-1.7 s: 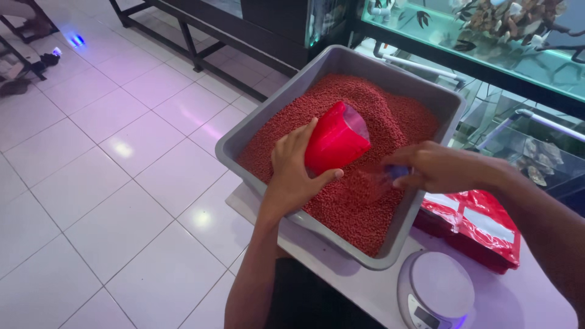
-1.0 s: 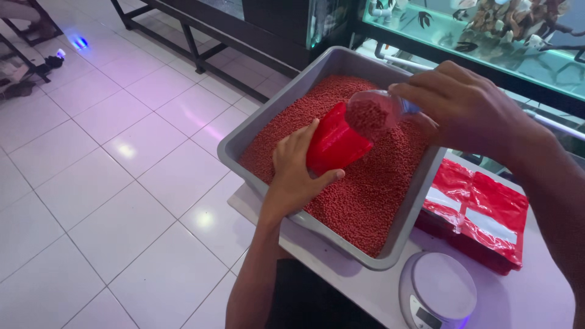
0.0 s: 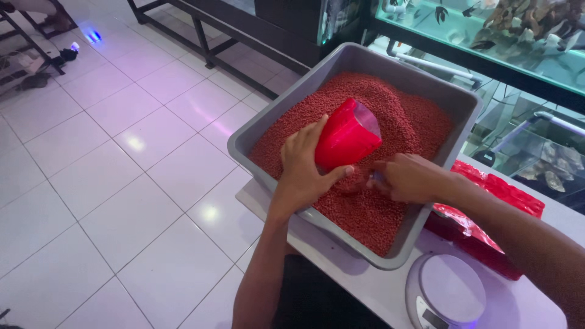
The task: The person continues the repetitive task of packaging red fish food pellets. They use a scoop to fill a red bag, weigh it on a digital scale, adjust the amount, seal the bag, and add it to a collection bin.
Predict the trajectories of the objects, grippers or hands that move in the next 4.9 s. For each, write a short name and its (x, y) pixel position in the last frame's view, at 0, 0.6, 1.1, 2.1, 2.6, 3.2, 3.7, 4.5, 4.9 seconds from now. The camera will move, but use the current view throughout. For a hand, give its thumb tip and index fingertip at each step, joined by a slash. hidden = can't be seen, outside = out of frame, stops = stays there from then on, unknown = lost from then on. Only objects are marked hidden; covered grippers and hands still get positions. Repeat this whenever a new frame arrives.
clear bottle scoop with blue cap: (359, 179) (419, 109) (385, 108) (368, 171) (410, 126) (392, 99) (364, 174) (431, 104) (392, 103)
right hand: (373, 188)/(386, 186) (435, 124)/(429, 95) (416, 115)/(410, 97) (380, 173)/(382, 166) (429, 132)/(418, 114) (417, 103)/(418, 92) (378, 176)/(363, 167) (441, 119)/(434, 93) (415, 113)/(417, 91)

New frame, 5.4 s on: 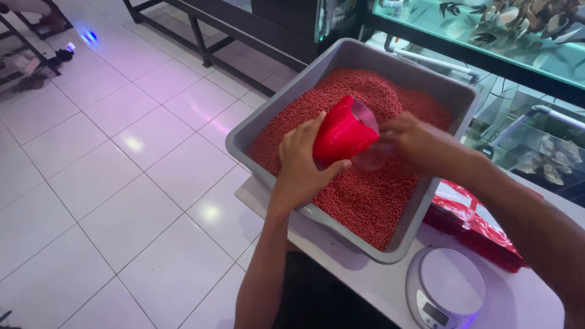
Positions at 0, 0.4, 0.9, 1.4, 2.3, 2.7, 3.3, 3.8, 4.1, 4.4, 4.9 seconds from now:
red stand-up pouch: (346, 133) (345, 132) (345, 132) (345, 134) (346, 132) (344, 133) (345, 135) (333, 132) (334, 135) (381, 144) (514, 232)
clear bottle scoop with blue cap: (375, 154) (366, 177) (420, 104) (390, 99) (373, 173) (412, 115) (389, 92) (374, 171) (375, 173) stops
left hand: (349, 165)/(323, 114) (350, 165)/(323, 115) (350, 162)/(324, 115) (349, 164)/(325, 116) (349, 164)/(324, 116) (349, 160)/(323, 117) (349, 160)/(326, 119) (347, 160)/(319, 117) (362, 155)/(317, 118) (385, 167)/(354, 133) (469, 218)/(463, 209)
right hand: (392, 149)/(382, 149) (378, 187)/(373, 177) (436, 115)/(425, 91) (413, 101)/(413, 87) (387, 172)/(375, 158) (430, 123)/(420, 101) (418, 98)/(416, 77) (380, 178)/(380, 150) (344, 195)/(348, 133) (375, 195)/(379, 178) (510, 267)/(472, 254)

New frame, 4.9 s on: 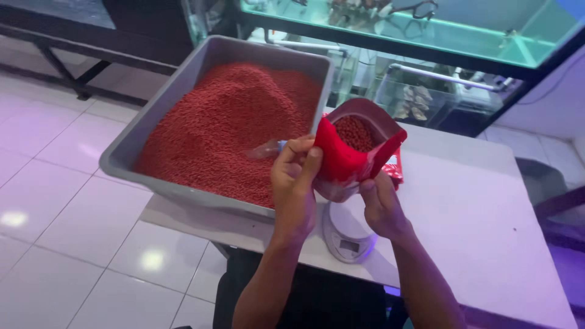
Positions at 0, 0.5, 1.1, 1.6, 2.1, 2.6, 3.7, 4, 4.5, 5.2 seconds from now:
red stand-up pouch: (355, 151) (435, 221) (455, 247) (457, 252) (443, 228) (387, 199) (376, 203) (375, 202) (378, 198) (348, 189)
left hand: (317, 149)/(314, 145) (404, 205)/(402, 200) (425, 229)/(429, 223) (428, 225)/(449, 218) (413, 205)/(434, 209) (362, 187)/(384, 189) (360, 223)/(349, 184) (369, 230)/(354, 185) (372, 231)/(363, 190) (334, 201)/(331, 174)
right hand: (362, 178)/(344, 182) (457, 240)/(430, 245) (470, 268)/(457, 247) (476, 273)/(447, 262) (472, 245)/(431, 245) (413, 209)/(379, 220) (392, 233)/(399, 212) (375, 235)/(389, 213) (367, 230)/(380, 215) (381, 227)/(424, 192)

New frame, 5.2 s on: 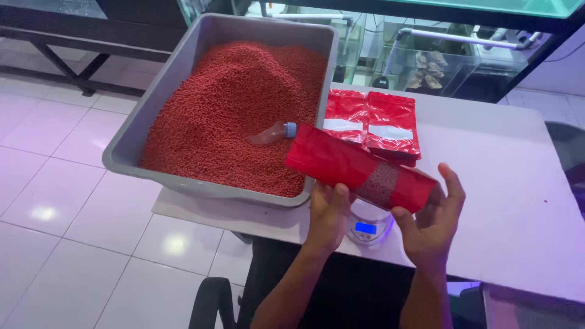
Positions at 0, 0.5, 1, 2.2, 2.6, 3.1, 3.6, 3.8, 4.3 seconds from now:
red stand-up pouch: (358, 170) (348, 163) (345, 165) (394, 175) (388, 177) (389, 175) (386, 176) (381, 176) (356, 169)
left hand: (343, 185)/(339, 155) (319, 171)/(333, 150) (320, 173)/(329, 151) (398, 198)/(389, 169) (388, 208)/(374, 147) (383, 210)/(370, 151) (386, 201)/(379, 171) (377, 201)/(369, 174) (343, 187)/(334, 156)
right hand: (396, 208)/(443, 168) (383, 196)/(441, 141) (381, 197)/(420, 151) (371, 213)/(391, 187) (402, 198)/(400, 181) (416, 203)/(402, 187) (389, 205)/(390, 192) (382, 212)/(395, 193) (385, 211)/(434, 177)

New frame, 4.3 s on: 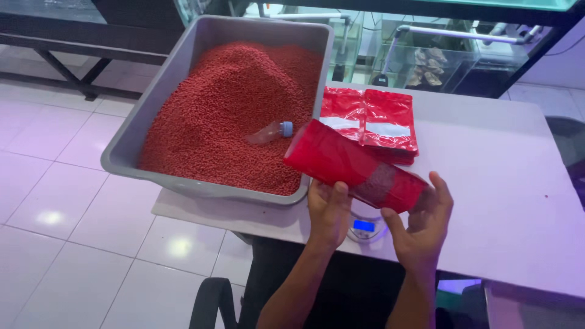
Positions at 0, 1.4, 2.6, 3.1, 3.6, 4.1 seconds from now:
red stand-up pouch: (355, 167) (343, 162) (389, 174) (389, 174) (385, 175) (359, 168)
left hand: (341, 185)/(333, 155) (323, 174)/(322, 153) (380, 197)/(368, 145) (380, 198)/(369, 145) (387, 200)/(376, 163) (364, 192)/(348, 164)
right hand: (384, 209)/(433, 174) (374, 200)/(420, 158) (416, 207)/(408, 172) (460, 219)/(429, 181) (390, 209)/(401, 185) (366, 217)/(422, 185)

